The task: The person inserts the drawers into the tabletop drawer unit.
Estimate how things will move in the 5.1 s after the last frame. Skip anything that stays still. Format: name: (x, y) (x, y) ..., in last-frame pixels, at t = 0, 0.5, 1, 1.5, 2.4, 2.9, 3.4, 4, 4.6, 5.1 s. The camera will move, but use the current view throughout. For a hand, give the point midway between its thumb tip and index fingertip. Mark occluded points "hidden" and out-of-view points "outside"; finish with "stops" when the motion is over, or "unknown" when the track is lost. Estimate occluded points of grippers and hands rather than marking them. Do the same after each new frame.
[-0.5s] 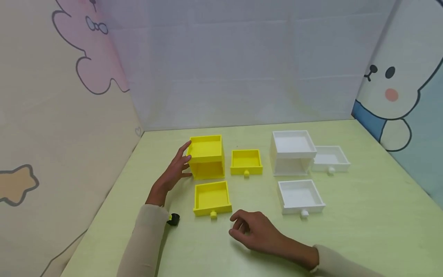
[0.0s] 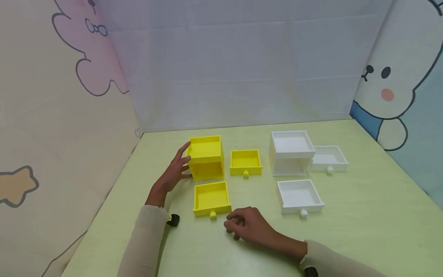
yellow drawer with knob: (212, 199) (212, 199) (212, 199) (210, 198) (212, 196) (213, 195) (212, 193) (212, 191) (210, 188) (208, 187)
right hand: (224, 224) (216, 222) (212, 217) (208, 216) (210, 212) (210, 212) (209, 210) (209, 208) (207, 205) (206, 203)

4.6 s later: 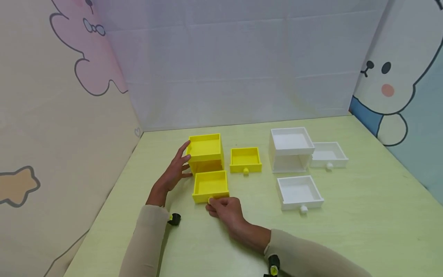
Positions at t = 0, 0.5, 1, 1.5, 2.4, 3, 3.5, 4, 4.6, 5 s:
yellow drawer with knob: (210, 186) (209, 185) (206, 183) (205, 180) (206, 179) (206, 177) stops
right hand: (208, 203) (206, 201) (202, 199) (202, 195) (202, 193) (203, 192) (203, 193) (202, 191) stops

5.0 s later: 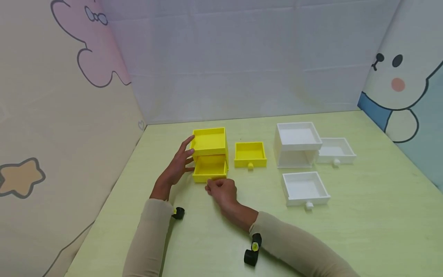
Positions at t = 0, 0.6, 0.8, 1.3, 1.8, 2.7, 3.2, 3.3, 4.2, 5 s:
right hand: (206, 184) (206, 184) (207, 182) (208, 181) (208, 180) (209, 179) (209, 177) (209, 177) (210, 175) (210, 174)

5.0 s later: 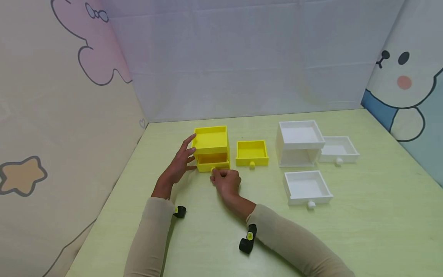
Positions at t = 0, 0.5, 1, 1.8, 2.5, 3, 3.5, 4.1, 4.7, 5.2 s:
right hand: (211, 173) (212, 171) (213, 171) (238, 167) (252, 163) (249, 162) (246, 163) (245, 164) (244, 166) (241, 167)

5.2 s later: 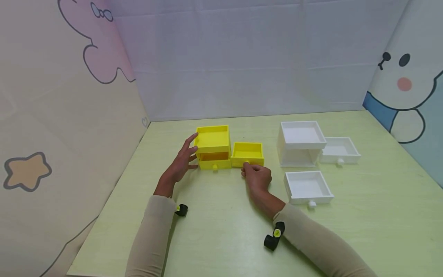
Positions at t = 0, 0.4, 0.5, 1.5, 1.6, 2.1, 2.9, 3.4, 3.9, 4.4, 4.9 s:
yellow drawer with knob: (247, 155) (248, 154) (248, 154) (250, 156) (250, 156) (253, 162) (241, 176) (233, 181) (220, 184) (215, 182) (215, 178)
right hand: (243, 166) (243, 167) (243, 166) (244, 169) (245, 170) (247, 177) (236, 194) (229, 200) (216, 204) (210, 202) (210, 197)

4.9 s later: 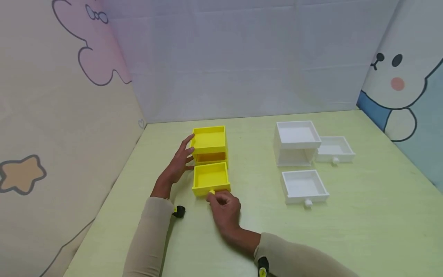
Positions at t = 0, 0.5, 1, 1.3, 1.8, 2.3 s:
yellow drawer with knob: (211, 178) (209, 173) (211, 169) stops
right hand: (207, 198) (205, 193) (205, 188) (206, 188) (204, 184) (204, 183)

